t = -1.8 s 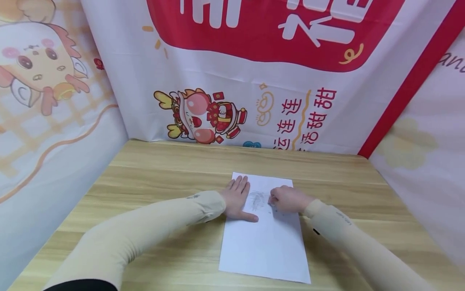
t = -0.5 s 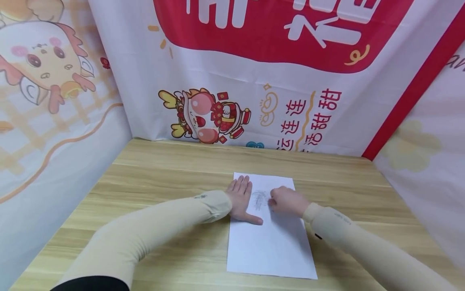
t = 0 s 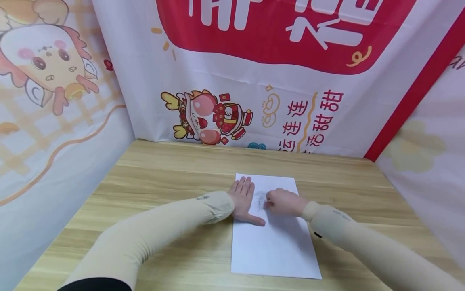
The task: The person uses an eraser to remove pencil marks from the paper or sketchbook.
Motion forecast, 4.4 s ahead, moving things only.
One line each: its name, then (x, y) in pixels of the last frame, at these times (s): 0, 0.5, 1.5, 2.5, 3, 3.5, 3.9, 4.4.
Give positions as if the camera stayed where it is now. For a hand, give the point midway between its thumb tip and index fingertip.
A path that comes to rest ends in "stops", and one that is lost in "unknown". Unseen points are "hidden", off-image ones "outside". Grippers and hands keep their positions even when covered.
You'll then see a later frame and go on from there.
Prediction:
small eraser: (266, 205) (264, 205) hidden (268, 194) (261, 202) (261, 203) (261, 203) (266, 200)

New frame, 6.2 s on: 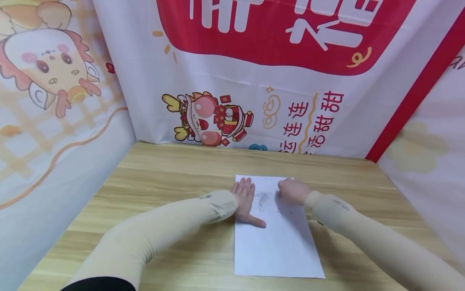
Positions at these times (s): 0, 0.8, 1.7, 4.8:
small eraser: hidden (259, 207) (284, 208) (263, 194)

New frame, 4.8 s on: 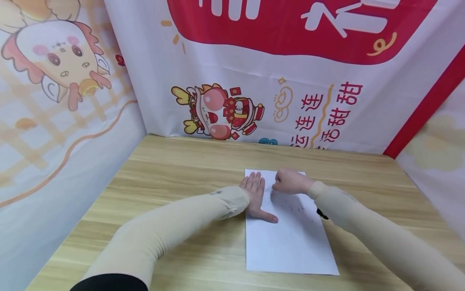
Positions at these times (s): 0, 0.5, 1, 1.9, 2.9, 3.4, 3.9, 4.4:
small eraser: (273, 191) (275, 193) (268, 192) (275, 193) hidden (268, 208) (268, 198) (284, 185)

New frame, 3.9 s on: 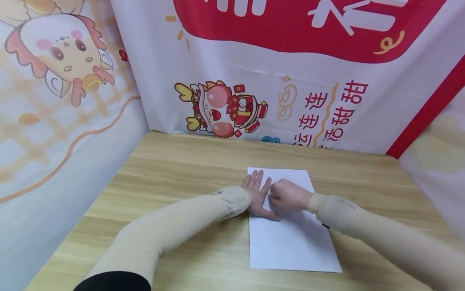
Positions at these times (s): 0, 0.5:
small eraser: (271, 196) (287, 184)
right hand: (271, 195) (284, 183)

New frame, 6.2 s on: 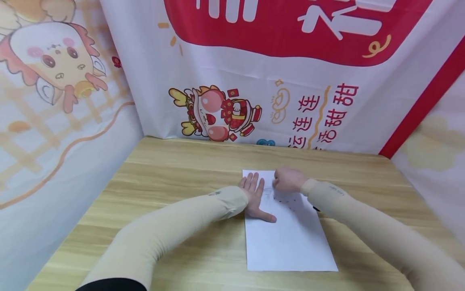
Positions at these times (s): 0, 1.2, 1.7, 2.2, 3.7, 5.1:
small eraser: (274, 186) (289, 188) (292, 192) (295, 194) (270, 197) (274, 197)
right hand: (270, 184) (285, 185) (292, 190) (297, 192) (267, 194) (269, 192)

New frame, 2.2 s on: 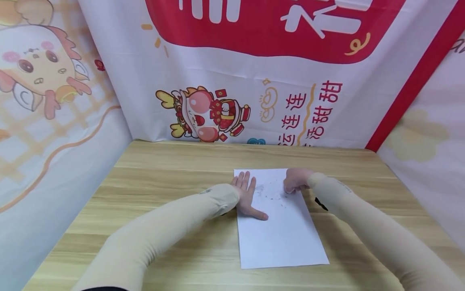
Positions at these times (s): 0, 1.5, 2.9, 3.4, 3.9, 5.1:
small eraser: (286, 191) (261, 195) (265, 195) (258, 189) (263, 186) (266, 184)
right hand: (287, 189) (258, 193) (260, 190) (257, 187) (259, 185) (261, 182)

